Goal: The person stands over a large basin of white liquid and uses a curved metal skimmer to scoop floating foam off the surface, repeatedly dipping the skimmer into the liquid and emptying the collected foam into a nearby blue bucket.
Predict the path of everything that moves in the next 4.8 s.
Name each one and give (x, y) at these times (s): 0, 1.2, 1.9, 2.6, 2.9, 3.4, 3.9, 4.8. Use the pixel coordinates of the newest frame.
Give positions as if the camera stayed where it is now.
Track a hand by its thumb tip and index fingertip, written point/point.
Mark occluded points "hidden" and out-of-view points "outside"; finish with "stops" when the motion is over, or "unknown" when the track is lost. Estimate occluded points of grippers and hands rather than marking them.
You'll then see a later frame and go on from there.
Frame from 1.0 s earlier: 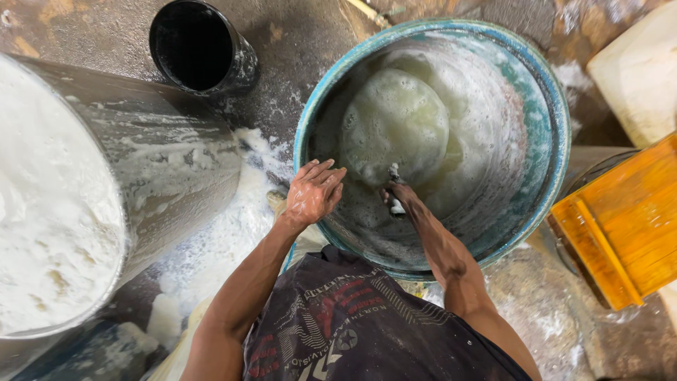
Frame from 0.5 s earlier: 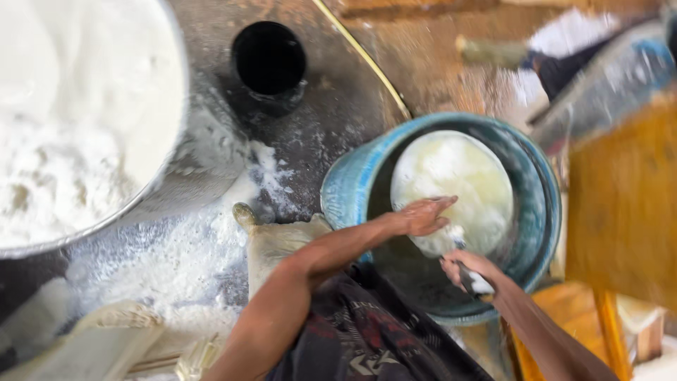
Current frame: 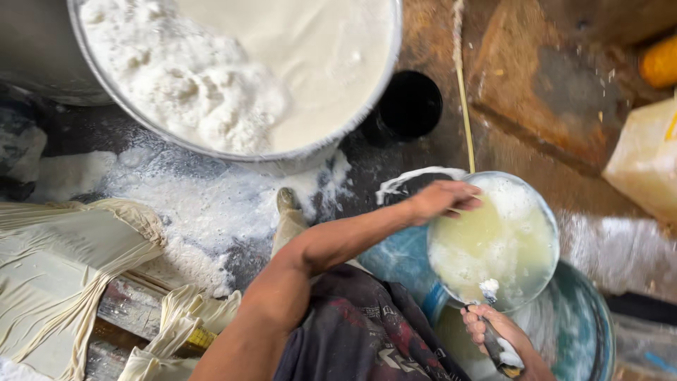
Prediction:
round metal scoop with handle: (493, 242) outside (486, 50) (501, 345) (482, 329) (506, 309) (539, 270) (291, 24)
left hand: (468, 191)/(479, 192) (162, 183)/(161, 178) (345, 147)/(347, 132) (415, 245)/(419, 229) (418, 209)/(419, 198) unknown
right hand: (474, 308)/(467, 313) (267, 34)/(266, 38) (461, 128)/(470, 123) (471, 346)/(472, 349) (444, 338)/(453, 328) (467, 339)/(463, 336) (506, 318)/(493, 323) (306, 84)/(310, 87)

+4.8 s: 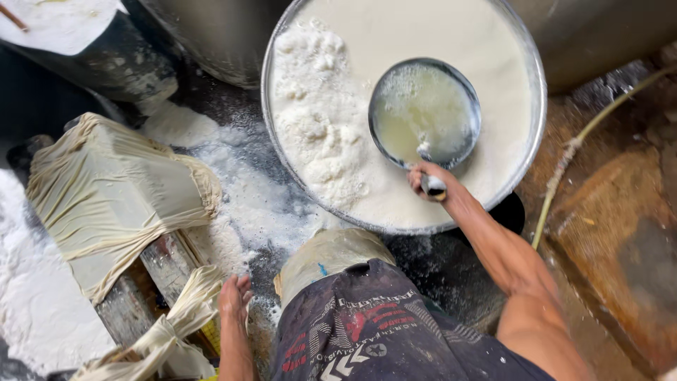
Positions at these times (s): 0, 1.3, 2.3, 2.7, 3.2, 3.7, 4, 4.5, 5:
round metal scoop with handle: (425, 114) (546, 68) (336, 32) (347, 86) (451, 93) (469, 108) (419, 74) (323, 54) (375, 88)
left hand: (234, 268)/(238, 267) (297, 269)/(299, 268) (324, 317)/(323, 316) (309, 253)/(301, 253) (307, 254)/(306, 255) (304, 285)/(306, 284) (306, 271)/(306, 268) (328, 308)/(327, 308) (318, 279)/(316, 278)
right hand: (410, 167)/(413, 171) (537, 139)/(555, 128) (363, 57)/(365, 44) (379, 96)/(376, 54) (479, 119)/(498, 82) (483, 161)/(489, 152) (434, 122)/(436, 124) (364, 81)/(358, 58) (413, 91)/(403, 53)

